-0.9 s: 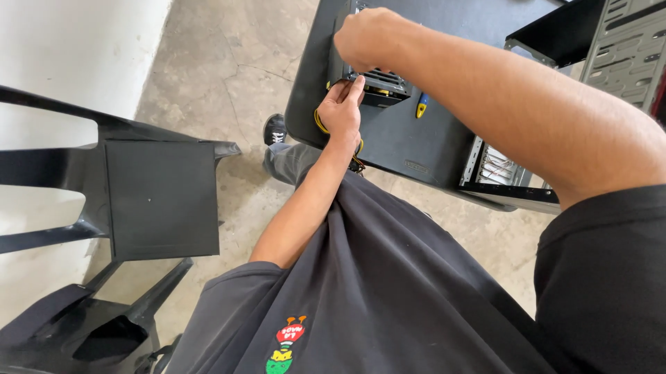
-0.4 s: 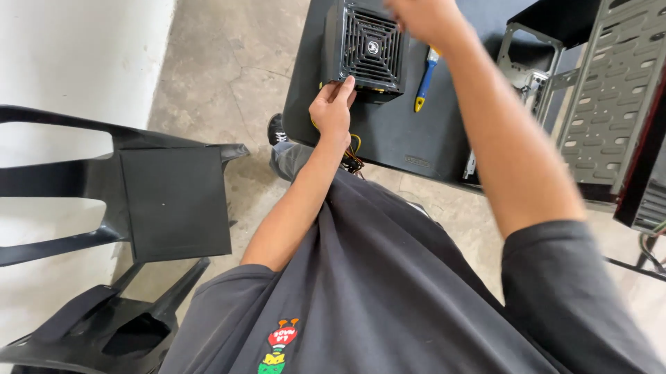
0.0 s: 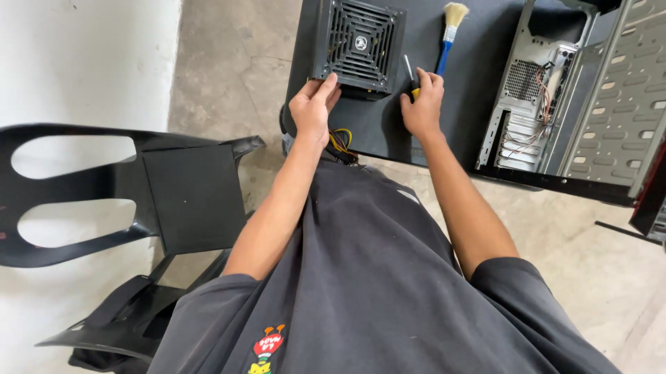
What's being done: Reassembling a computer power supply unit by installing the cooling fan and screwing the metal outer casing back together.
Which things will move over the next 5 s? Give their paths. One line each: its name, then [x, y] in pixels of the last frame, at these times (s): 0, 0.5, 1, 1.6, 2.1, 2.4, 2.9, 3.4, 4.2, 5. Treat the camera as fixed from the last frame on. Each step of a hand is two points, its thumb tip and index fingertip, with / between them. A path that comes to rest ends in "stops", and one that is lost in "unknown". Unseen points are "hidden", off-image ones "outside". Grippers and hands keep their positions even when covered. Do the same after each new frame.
black power supply unit: [357, 47] [349, 45] [350, 62] [349, 64] [351, 59] [360, 63] [363, 66] [362, 64] [308, 56] [304, 55]
yellow-handled screwdriver: [413, 85] [416, 77] [420, 67] stops
left hand: [334, 76]/[330, 76] [316, 78]/[320, 81] [310, 42]/[311, 46] [319, 56]/[309, 43] [319, 53]/[309, 52] [327, 57]/[316, 57] [339, 65]/[309, 34] [344, 68]/[317, 36] [295, 86]/[302, 69] [281, 84]/[295, 67]
right hand: [404, 95]/[415, 72] [382, 56]/[385, 54] [380, 74]/[388, 63] [377, 75]/[387, 60] [380, 73]/[387, 58] [387, 77]/[392, 61] [396, 87]/[395, 72] [389, 86]/[388, 74] [300, 69]/[341, 21] [288, 64]/[329, 24]

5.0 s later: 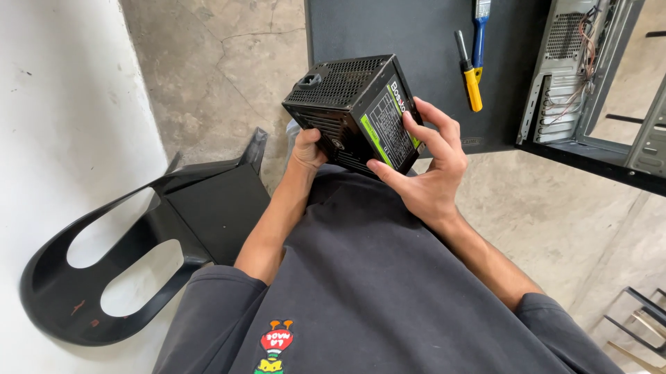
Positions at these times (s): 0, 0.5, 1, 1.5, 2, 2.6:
black power supply unit: [356, 116] [362, 112] [361, 112] [368, 103] [389, 96] [392, 94]
left hand: [322, 132]/[330, 107] [328, 123]/[334, 100] [307, 105]/[335, 92] [310, 91]/[339, 83] [373, 70]/[344, 60] [360, 145]/[367, 47]
right hand: [366, 161]/[405, 114] [382, 146]/[424, 107] [373, 155]/[418, 97] [380, 157]/[455, 93] [419, 101]/[425, 83] [413, 145]/[424, 57]

